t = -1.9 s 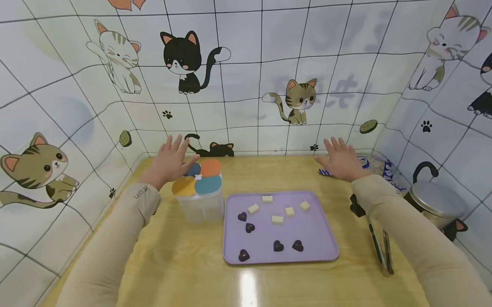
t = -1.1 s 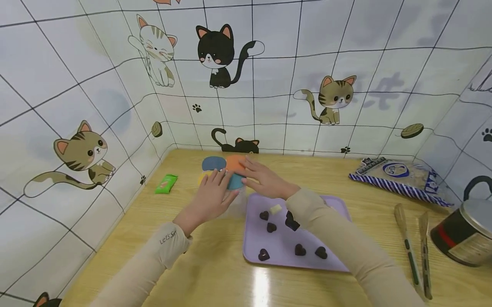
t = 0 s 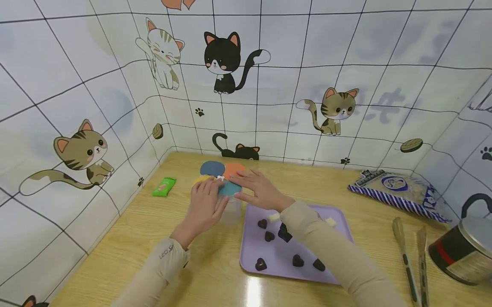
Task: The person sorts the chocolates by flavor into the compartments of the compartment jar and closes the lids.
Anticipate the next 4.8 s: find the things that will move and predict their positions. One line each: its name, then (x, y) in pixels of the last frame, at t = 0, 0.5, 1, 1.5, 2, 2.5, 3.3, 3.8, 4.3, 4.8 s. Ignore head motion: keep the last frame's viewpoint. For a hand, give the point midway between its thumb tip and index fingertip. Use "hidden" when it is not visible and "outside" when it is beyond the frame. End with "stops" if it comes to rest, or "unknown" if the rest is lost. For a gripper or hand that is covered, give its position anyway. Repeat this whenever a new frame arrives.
metal tongs: (414, 263) (414, 263) (414, 263) (414, 263) (414, 263) (414, 263) (418, 261) (420, 260) (395, 248) (364, 246)
right hand: (234, 187) (232, 170) (232, 165) (246, 176) (334, 212) (416, 252) (422, 263) (427, 263) (400, 254) (370, 253)

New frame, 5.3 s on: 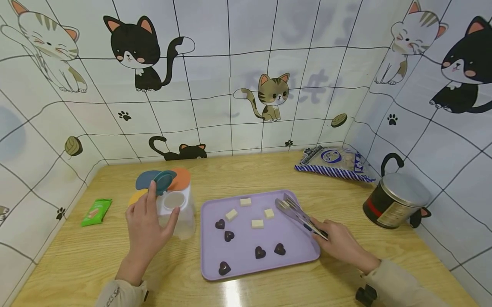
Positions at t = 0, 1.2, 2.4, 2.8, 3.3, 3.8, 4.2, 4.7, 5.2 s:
metal tongs: (306, 222) (291, 215) (197, 205) (208, 201) (259, 190) (286, 212) (289, 224) stops
white chocolate piece: (284, 204) (268, 197) (166, 193) (172, 208) (180, 227) stops
right hand: (314, 227) (301, 221) (213, 211) (223, 207) (271, 196) (298, 217) (300, 230) (302, 232) (305, 231)

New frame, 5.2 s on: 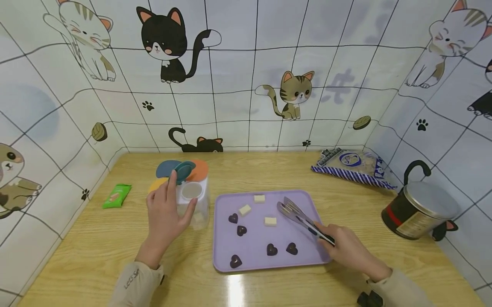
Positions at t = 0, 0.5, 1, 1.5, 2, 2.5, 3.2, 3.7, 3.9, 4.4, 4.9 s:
metal tongs: (310, 225) (305, 219) (303, 222) (303, 222) (278, 207) (219, 203) (214, 203) (227, 199) (250, 196) (340, 214) (358, 222)
white chocolate piece: (288, 209) (285, 206) (281, 203) (281, 203) (253, 188) (195, 180) (192, 186) (196, 222) stops
right hand: (320, 232) (316, 226) (313, 227) (313, 227) (290, 212) (241, 206) (236, 207) (245, 204) (267, 202) (345, 219) (362, 225)

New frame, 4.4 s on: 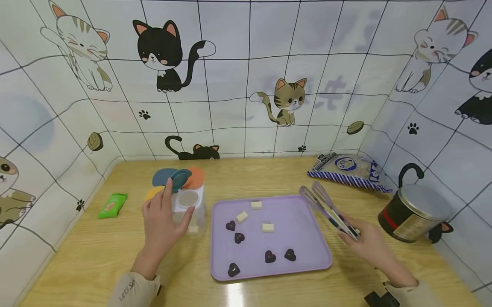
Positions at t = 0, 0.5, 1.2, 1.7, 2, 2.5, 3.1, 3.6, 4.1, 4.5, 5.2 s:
metal tongs: (334, 216) (352, 225) (351, 230) stops
left hand: (184, 194) (184, 194) (185, 194) (185, 194) (185, 194) (186, 194) (183, 194) (186, 196) (188, 202) (189, 204) (188, 207)
right hand: (342, 223) (359, 228) (352, 230) (316, 201) (267, 190) (211, 179) (186, 177) (190, 179) (196, 189) (196, 198) (193, 202)

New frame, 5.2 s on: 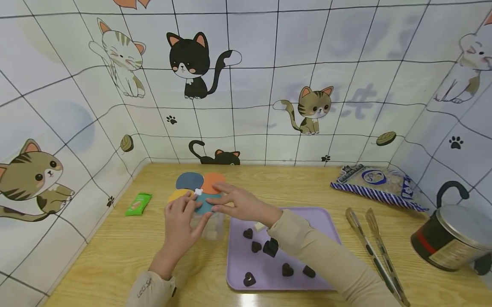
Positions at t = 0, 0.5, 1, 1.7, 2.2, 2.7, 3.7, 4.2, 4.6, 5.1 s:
clear compartment jar with colored lids: (201, 204) (201, 204) (201, 203) (198, 205) (198, 206) (195, 208) (192, 210) (193, 210) stops
left hand: (208, 211) (208, 212) (215, 209) (217, 217) (199, 212) (198, 211) (196, 205) stops
right hand: (213, 206) (213, 207) (215, 200) (216, 187) (220, 214) (213, 216) (203, 196) (201, 186) (218, 184) (330, 208)

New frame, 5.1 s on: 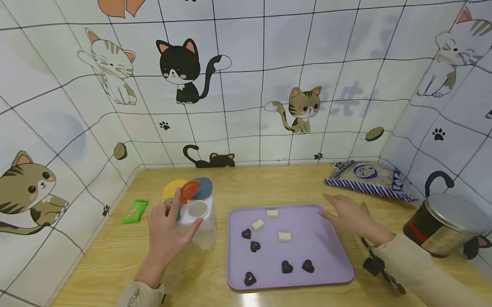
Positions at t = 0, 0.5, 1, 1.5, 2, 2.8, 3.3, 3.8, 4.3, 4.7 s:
metal tongs: (372, 247) (372, 247) (370, 245) (370, 238) (326, 245) (304, 256) (306, 253) (311, 246) (312, 240) (309, 239)
white chocolate piece: (284, 236) (284, 236) (284, 236) (284, 236) (284, 236) (284, 236) (283, 232) (287, 226) (291, 225) (288, 221)
right hand: (324, 204) (376, 255) (372, 240) (378, 240) (335, 249) (314, 268) (315, 262) (320, 256) (321, 249) (318, 246)

